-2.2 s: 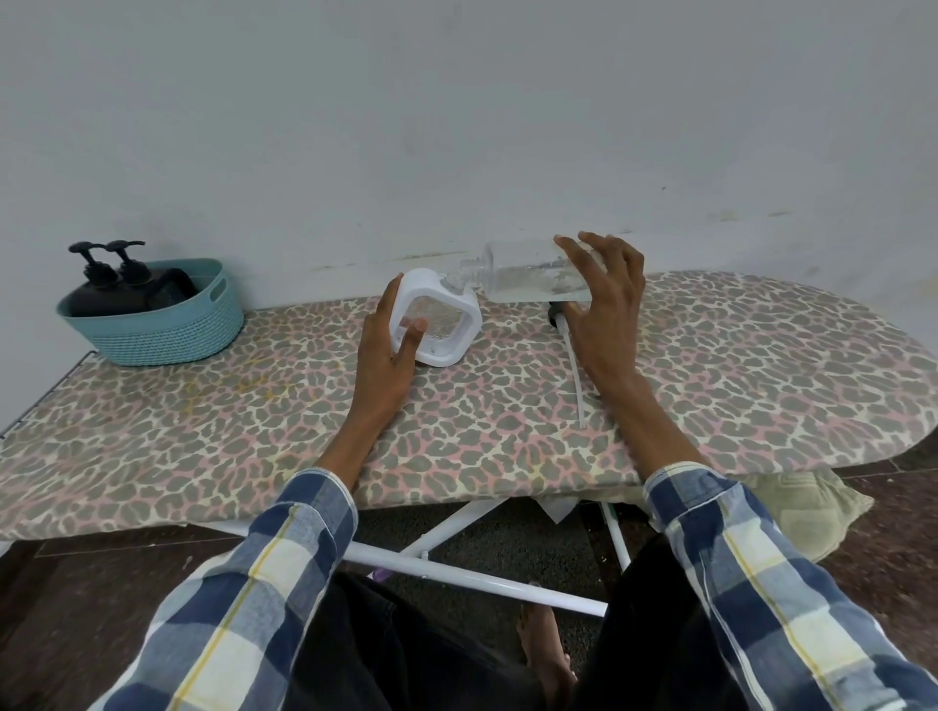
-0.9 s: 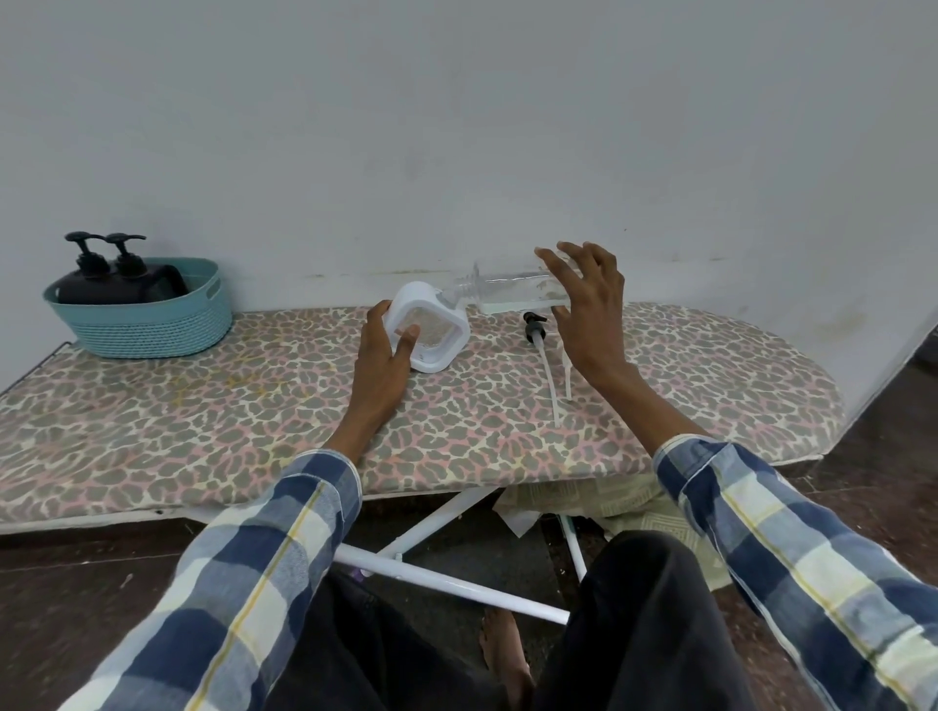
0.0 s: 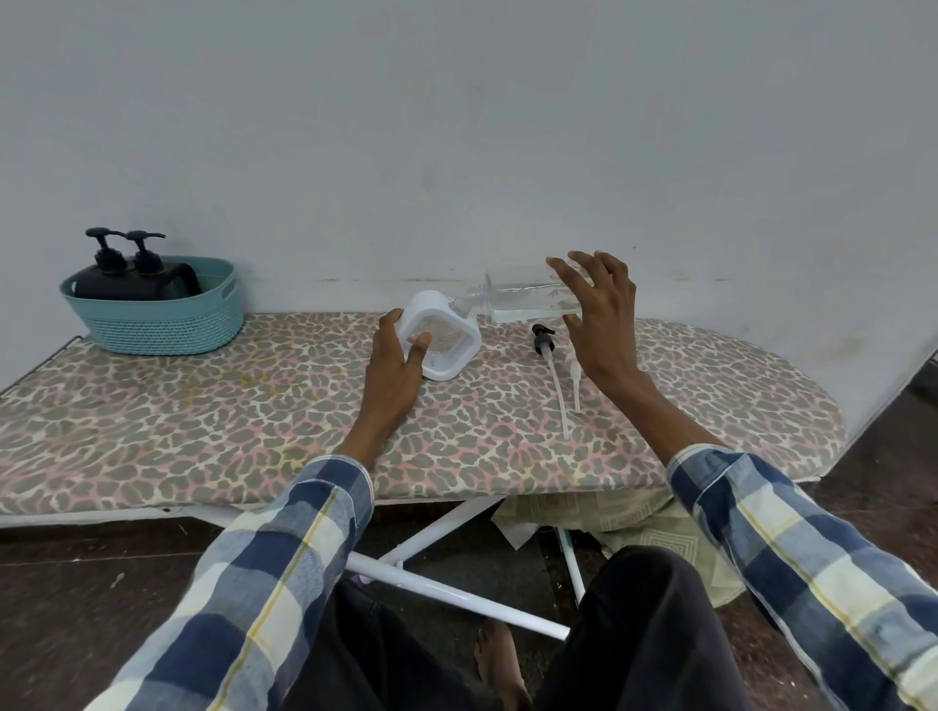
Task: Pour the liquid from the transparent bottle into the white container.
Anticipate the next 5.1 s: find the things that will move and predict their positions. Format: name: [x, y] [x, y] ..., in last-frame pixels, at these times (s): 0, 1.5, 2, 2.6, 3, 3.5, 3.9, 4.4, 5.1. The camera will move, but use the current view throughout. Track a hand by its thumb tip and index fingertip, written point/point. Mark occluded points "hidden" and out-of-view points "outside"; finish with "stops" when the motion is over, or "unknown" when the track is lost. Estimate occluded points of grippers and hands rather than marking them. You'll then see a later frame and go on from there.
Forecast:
transparent bottle: [531, 292] [527, 295] [529, 295] [538, 293] [535, 294] [534, 292] [531, 292] [529, 290] [511, 299]
right hand: [579, 316]/[560, 258] [582, 316]/[561, 257] [581, 317]/[560, 257] [582, 317]/[561, 258] [582, 316]/[561, 258] [581, 315]/[560, 256] [583, 313]/[560, 254] [581, 308]/[560, 252] [530, 330]/[541, 282]

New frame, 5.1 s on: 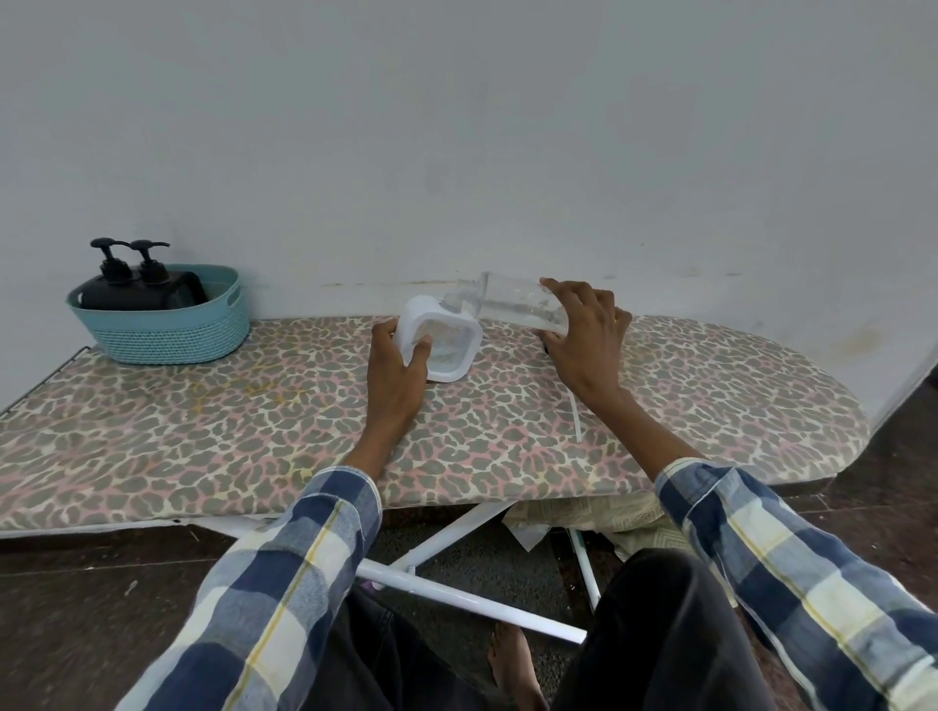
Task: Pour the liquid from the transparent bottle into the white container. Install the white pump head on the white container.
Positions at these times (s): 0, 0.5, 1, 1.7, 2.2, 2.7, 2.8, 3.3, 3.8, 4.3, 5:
transparent bottle: [525, 303] [502, 292] [506, 301] [504, 290] stops
white square container: [441, 339] [432, 343] [440, 350] [451, 353] [454, 356] [457, 362] stops
white pump head: [585, 366] [585, 366] [585, 366] [585, 362] [582, 331] [517, 271] [514, 266] [516, 238] [460, 282] [450, 309] [456, 312]
left hand: [425, 338]/[402, 327] [424, 343]/[401, 331] [436, 349]/[405, 336] [440, 354]/[418, 335] [442, 355]/[427, 331] [436, 362]/[437, 340] [435, 360]/[437, 338] [434, 362]/[436, 339] [434, 357]/[436, 336] [434, 360]/[438, 344] [438, 364]/[441, 343]
right hand: [539, 331]/[550, 282] [491, 316]/[522, 299] [489, 329]/[520, 311] [573, 347]/[594, 363] [581, 320]/[587, 331] [519, 266]/[515, 275] [518, 263]/[516, 269] [524, 248]/[523, 245] [470, 287]/[469, 269] [460, 318]/[459, 303] [464, 328]/[461, 308]

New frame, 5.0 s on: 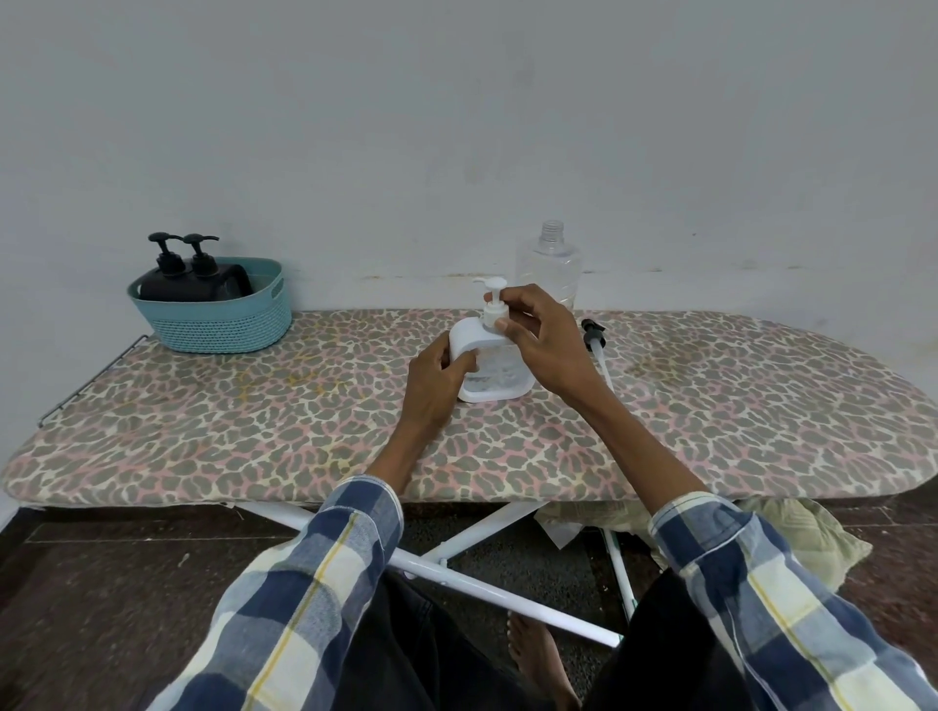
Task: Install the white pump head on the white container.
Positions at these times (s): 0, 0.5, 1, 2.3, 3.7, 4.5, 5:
left hand: [474, 359]/[478, 338] [473, 354]/[476, 338] [473, 354]/[477, 335] [475, 357]/[477, 339] [473, 357]/[476, 336] [501, 359]/[479, 329] [500, 358]/[474, 329]
right hand: [502, 322]/[500, 302] [498, 317]/[502, 300] [499, 318]/[491, 300] [484, 328]/[509, 312] [489, 330]/[516, 311] [493, 318]/[513, 317] [488, 323]/[500, 315]

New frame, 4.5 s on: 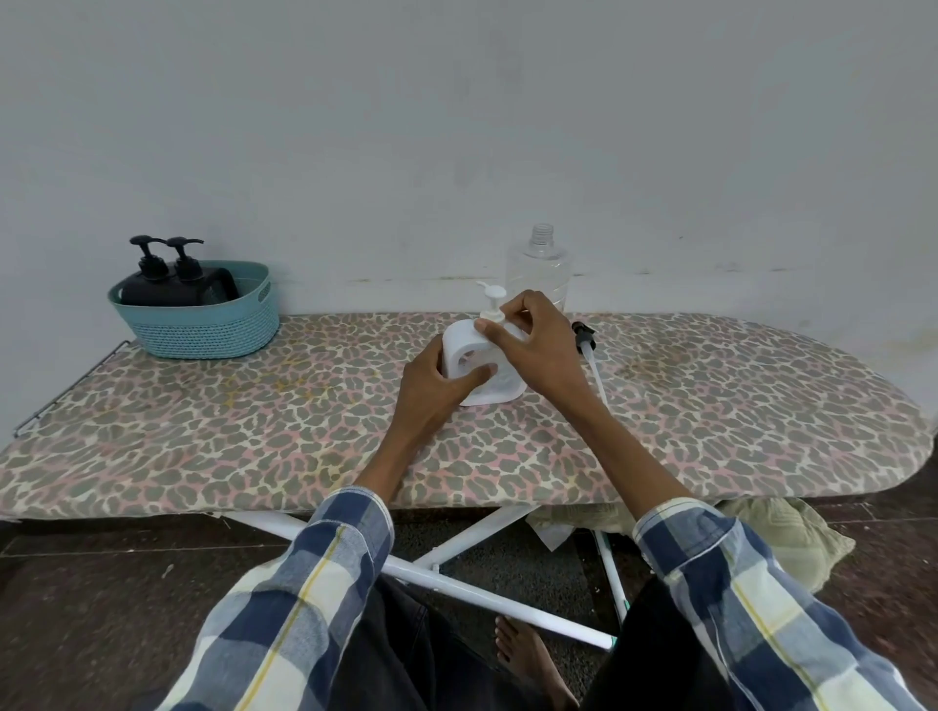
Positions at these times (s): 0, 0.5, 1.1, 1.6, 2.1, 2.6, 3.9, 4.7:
white pump head: [492, 308] [487, 309] [479, 307] [451, 317] [460, 312] [469, 310] [490, 318] [491, 316]
left hand: [492, 362]/[470, 332] [491, 361]/[465, 332] [486, 362]/[463, 333] [477, 390]/[478, 345] [474, 376]/[473, 344] [479, 374]/[470, 343] [490, 376]/[474, 351] [488, 379]/[471, 357]
right hand: [483, 321]/[504, 320] [479, 326]/[491, 318] [475, 324]/[484, 317] [452, 340]/[434, 340] [457, 329]/[448, 327] [464, 327]/[464, 330] [493, 306]/[470, 297] [461, 345]/[513, 305]

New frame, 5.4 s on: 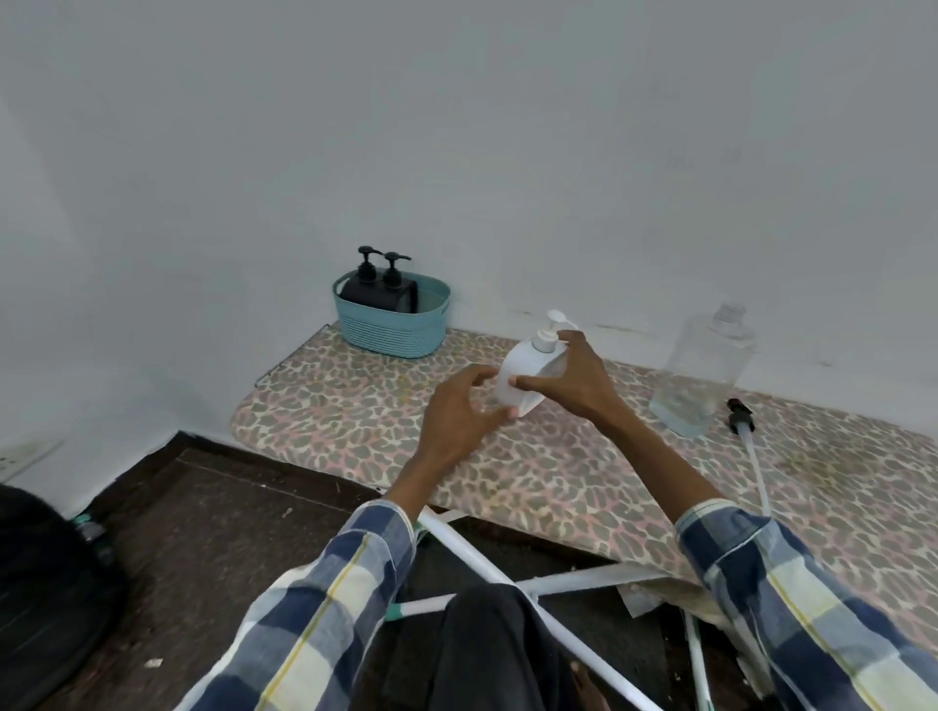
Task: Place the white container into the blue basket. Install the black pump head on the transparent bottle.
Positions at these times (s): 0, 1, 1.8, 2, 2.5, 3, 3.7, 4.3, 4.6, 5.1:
transparent bottle: [702, 372] [702, 372] [702, 372] [702, 372] [702, 372] [702, 372] [718, 369] [692, 370] [644, 374] [638, 375]
white square container: [531, 374] [416, 290] [416, 301] stops
white pump head: [550, 333] [419, 262] [421, 275] stops
black pump head with long tube: [742, 418] [742, 418] [742, 418] [742, 418] [742, 418] [742, 418] [738, 418] [756, 403] [793, 368] [832, 326]
left hand: [516, 410]/[495, 373] [411, 351]/[364, 304] [412, 353]/[358, 312] [414, 353]/[364, 313] [449, 373]/[413, 338] [625, 409]/[603, 366] [757, 388]/[674, 335] [717, 387]/[669, 345] [664, 397]/[627, 343] [640, 417]/[620, 355]
right hand: [511, 380]/[553, 337] [407, 293]/[430, 262] [409, 317]/[431, 293] [416, 318]/[435, 289] [478, 357]/[491, 319] [665, 390]/[647, 365] [755, 407]/[760, 440] [759, 402]/[761, 426] [814, 361]/[793, 372] [851, 320]/[820, 330]

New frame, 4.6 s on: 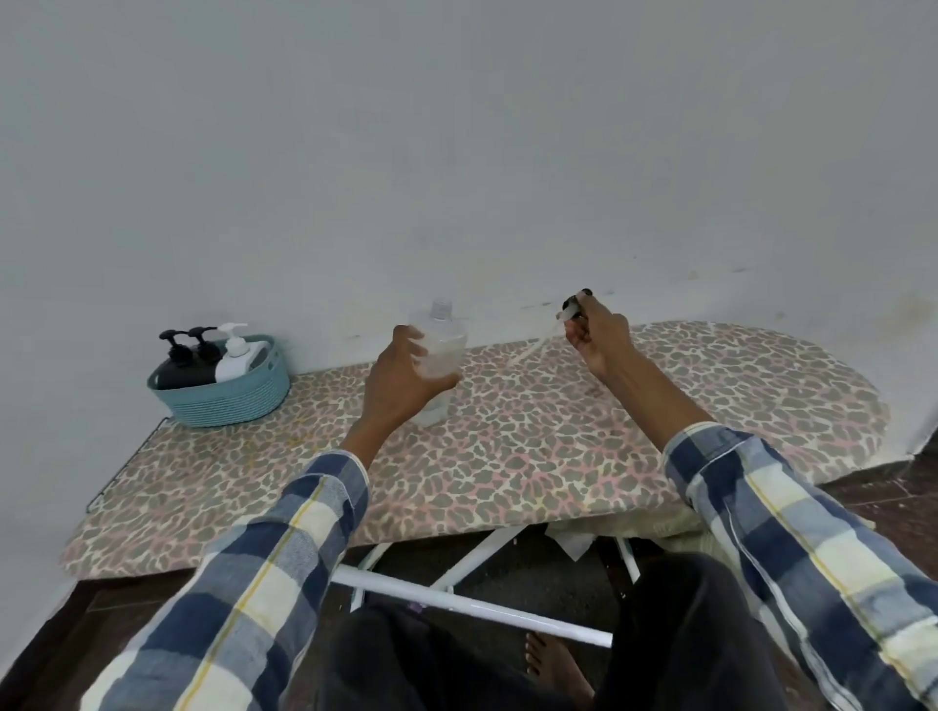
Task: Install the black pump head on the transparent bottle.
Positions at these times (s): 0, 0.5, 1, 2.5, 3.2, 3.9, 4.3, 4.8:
transparent bottle: [437, 362] [427, 366] [434, 367] [431, 375] [429, 385] [430, 377] stops
black pump head with long tube: [573, 308] [575, 266] [585, 256] [415, 305] stops
left hand: [464, 375]/[421, 339] [445, 401]/[411, 353] [449, 404]/[415, 355] [459, 412]/[423, 384] [383, 321]/[375, 314] [407, 306]/[408, 302] [417, 310]/[423, 311] [419, 312]/[427, 307]
right hand: [576, 299]/[567, 313] [574, 260]/[560, 275] [586, 256]/[571, 269] [416, 315]/[405, 305] [402, 337]/[424, 310] [400, 372]/[439, 325] [407, 407]/[446, 368] [410, 403]/[449, 360]

